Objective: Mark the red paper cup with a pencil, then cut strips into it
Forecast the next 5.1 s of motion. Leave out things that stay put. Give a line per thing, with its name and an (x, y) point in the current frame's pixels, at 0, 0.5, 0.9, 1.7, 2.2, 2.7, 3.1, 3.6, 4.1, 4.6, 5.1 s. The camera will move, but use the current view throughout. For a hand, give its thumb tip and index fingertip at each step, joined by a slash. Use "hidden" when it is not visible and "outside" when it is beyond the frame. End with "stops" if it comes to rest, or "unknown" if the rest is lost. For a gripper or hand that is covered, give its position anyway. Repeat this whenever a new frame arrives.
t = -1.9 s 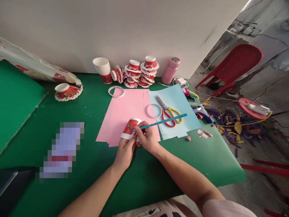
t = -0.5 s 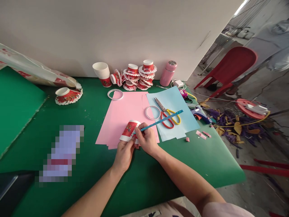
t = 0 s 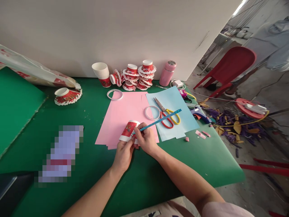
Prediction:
blue pencil: (157, 122) (157, 122) (157, 122) (158, 121) (157, 120) (157, 120) (157, 120) (162, 117) (163, 119) (162, 120) (157, 124)
right hand: (133, 128)/(137, 132) (134, 128)/(138, 132) (134, 127)/(137, 132) (135, 127)/(138, 132) (135, 128)/(138, 132) (134, 128)/(138, 132) (135, 129)/(139, 133) (154, 116)/(153, 119) (155, 118)/(154, 121) (148, 119)/(148, 123) (141, 123)/(140, 127)

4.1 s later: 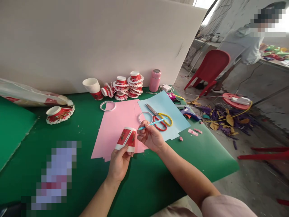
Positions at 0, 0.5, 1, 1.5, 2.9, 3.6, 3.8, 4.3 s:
blue pencil: (153, 124) (152, 124) (149, 129) (153, 127) stops
left hand: (129, 143)/(128, 144) (129, 142)/(128, 143) (131, 142)/(130, 137) (126, 142)/(127, 135) (131, 142)/(131, 138) stops
right hand: (144, 124)/(145, 126) (139, 125)/(140, 129) (134, 131)/(134, 134) (140, 127)/(140, 131) (130, 138)/(132, 140) stops

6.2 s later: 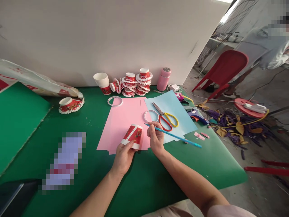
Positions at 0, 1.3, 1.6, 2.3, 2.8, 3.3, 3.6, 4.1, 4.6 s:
blue pencil: (173, 136) (180, 128) (177, 128) (166, 129) (168, 131) (169, 132) (165, 131) (161, 126) (160, 127)
left hand: (135, 139)/(134, 135) (124, 136)/(124, 130) (134, 138)/(131, 138) (138, 141)/(138, 142) (139, 140)/(139, 141) stops
right hand: (152, 125)/(149, 126) (165, 117)/(159, 117) (159, 122)/(150, 123) (148, 129)/(142, 131) (148, 130)/(143, 131) (148, 130)/(145, 130) (145, 132)/(142, 134) (139, 132)/(140, 136) (139, 134)/(140, 137)

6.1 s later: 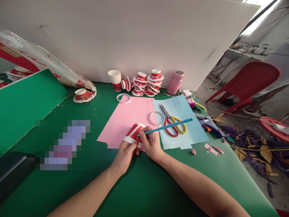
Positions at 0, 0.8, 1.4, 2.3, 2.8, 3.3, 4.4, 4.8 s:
blue pencil: (164, 127) (163, 128) (165, 126) (163, 126) (163, 126) (177, 132) (170, 131) (165, 127)
left hand: (140, 140)/(139, 146) (140, 140)/(140, 144) (140, 140)/(139, 142) (140, 140)/(139, 143) (140, 140)/(138, 143) (139, 139)/(137, 139) (140, 138)/(140, 136) (141, 139)/(143, 135)
right hand: (139, 131)/(141, 135) (138, 131)/(140, 136) (141, 131)/(142, 136) (141, 131)/(142, 136) (141, 131)/(142, 136) (152, 125)/(148, 128) (146, 129)/(139, 133) (141, 129)/(143, 134)

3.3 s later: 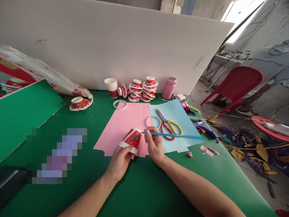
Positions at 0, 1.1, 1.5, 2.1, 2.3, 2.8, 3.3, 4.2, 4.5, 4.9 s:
blue pencil: (172, 135) (164, 135) (160, 131) (160, 132) (160, 131) stops
left hand: (135, 144)/(133, 145) (136, 143)/(137, 141) (137, 144)/(139, 141) (137, 144)/(139, 143) (137, 145)/(138, 142) (136, 144)/(137, 142) (136, 145)/(138, 144) (137, 145)/(138, 142) (137, 144)/(138, 142) (137, 146)/(137, 147)
right hand: (147, 130)/(144, 133) (142, 134)/(136, 138) (136, 134)/(139, 139) (135, 137)/(139, 141) stops

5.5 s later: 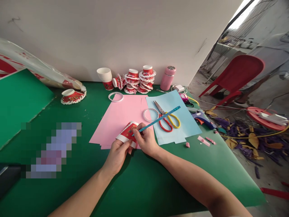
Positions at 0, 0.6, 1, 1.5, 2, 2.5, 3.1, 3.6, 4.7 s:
red paper cup: (129, 134) (133, 136) (134, 137) (130, 134) stops
blue pencil: (156, 121) (163, 147) (156, 146) (171, 138) (160, 125) (158, 124) stops
left hand: (133, 137)/(136, 134) (131, 138)/(130, 136) (131, 138)/(132, 139) (126, 134)/(125, 132) (134, 137)/(136, 133) (135, 137)/(137, 137) (135, 138)/(136, 140) (135, 138)/(137, 136) (135, 137)/(136, 136)
right hand: (133, 130)/(137, 134) (147, 119)/(143, 116) (141, 122)/(136, 120) (152, 118)/(145, 113) (133, 128)/(135, 131) (133, 129)/(135, 133) stops

